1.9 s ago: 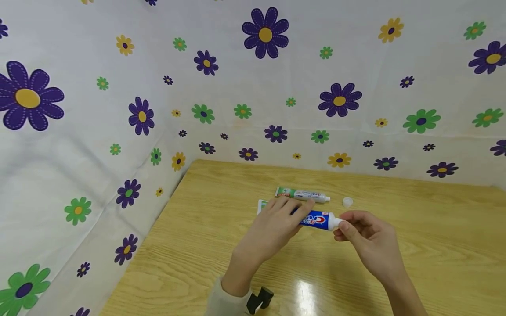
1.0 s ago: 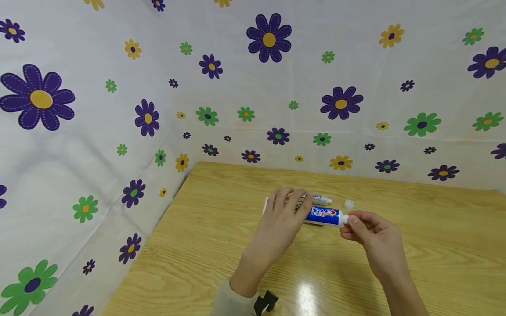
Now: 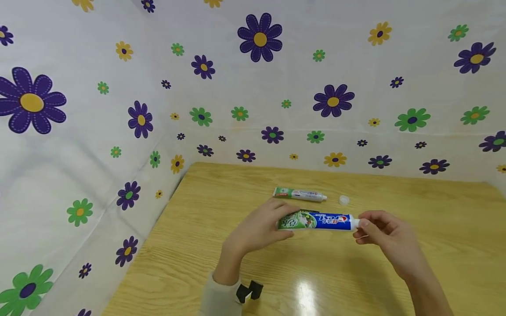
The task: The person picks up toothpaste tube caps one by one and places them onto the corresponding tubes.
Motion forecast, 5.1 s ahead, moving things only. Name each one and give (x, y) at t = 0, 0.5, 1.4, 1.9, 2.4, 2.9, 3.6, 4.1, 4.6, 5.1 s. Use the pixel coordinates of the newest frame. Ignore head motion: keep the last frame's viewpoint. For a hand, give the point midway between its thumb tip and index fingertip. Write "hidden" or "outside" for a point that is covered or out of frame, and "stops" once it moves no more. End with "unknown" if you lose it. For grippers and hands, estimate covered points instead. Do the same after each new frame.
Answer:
blue toothpaste tube: (316, 220) (311, 234) (307, 244) stops
left hand: (287, 218) (283, 228) (277, 236) (276, 237) (277, 238) (283, 232) (290, 212) stops
right hand: (344, 217) (338, 229) (328, 239) (330, 238) (332, 235) (338, 222) (338, 215) (333, 217) (331, 219) (328, 220)

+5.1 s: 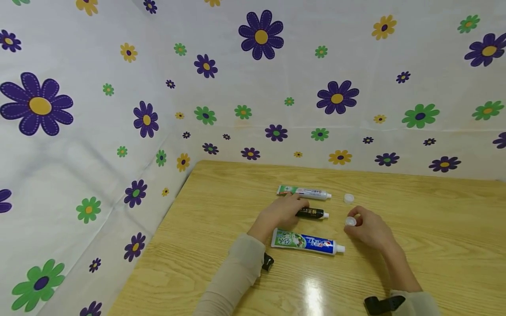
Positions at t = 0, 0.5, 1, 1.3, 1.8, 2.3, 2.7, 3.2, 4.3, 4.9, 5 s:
black toothpaste tube: (300, 212) (298, 214) (298, 211) (296, 212) (294, 211) (291, 210) (292, 211) (297, 213) (306, 221) stops
left hand: (292, 209) (289, 210) (290, 208) (286, 209) (285, 207) (282, 206) (282, 208) (286, 210) (298, 217) stops

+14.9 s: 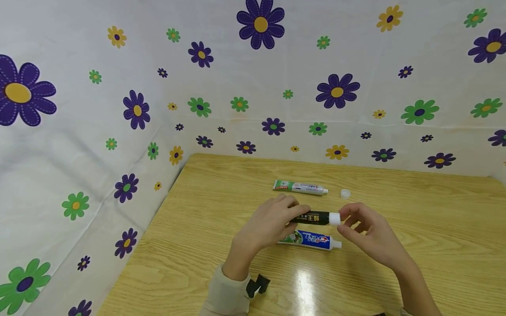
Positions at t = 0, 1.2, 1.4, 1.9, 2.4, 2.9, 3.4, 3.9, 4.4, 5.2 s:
right hand: (326, 217) (333, 203) (332, 204) (324, 215) stops

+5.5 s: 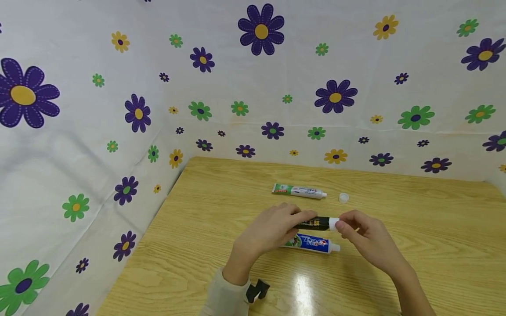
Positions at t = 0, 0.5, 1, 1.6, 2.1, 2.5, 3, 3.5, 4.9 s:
black toothpaste tube: (303, 223) (303, 224) (303, 224) (302, 225) (302, 228) (303, 231) (301, 229) (303, 223) (306, 211)
left hand: (296, 218) (297, 218) (297, 218) (296, 219) (295, 223) (298, 227) (296, 226) (295, 218) (277, 207)
right hand: (323, 219) (322, 225) (322, 220) (320, 225) (318, 229) (321, 231) (317, 228) (318, 220) (326, 208)

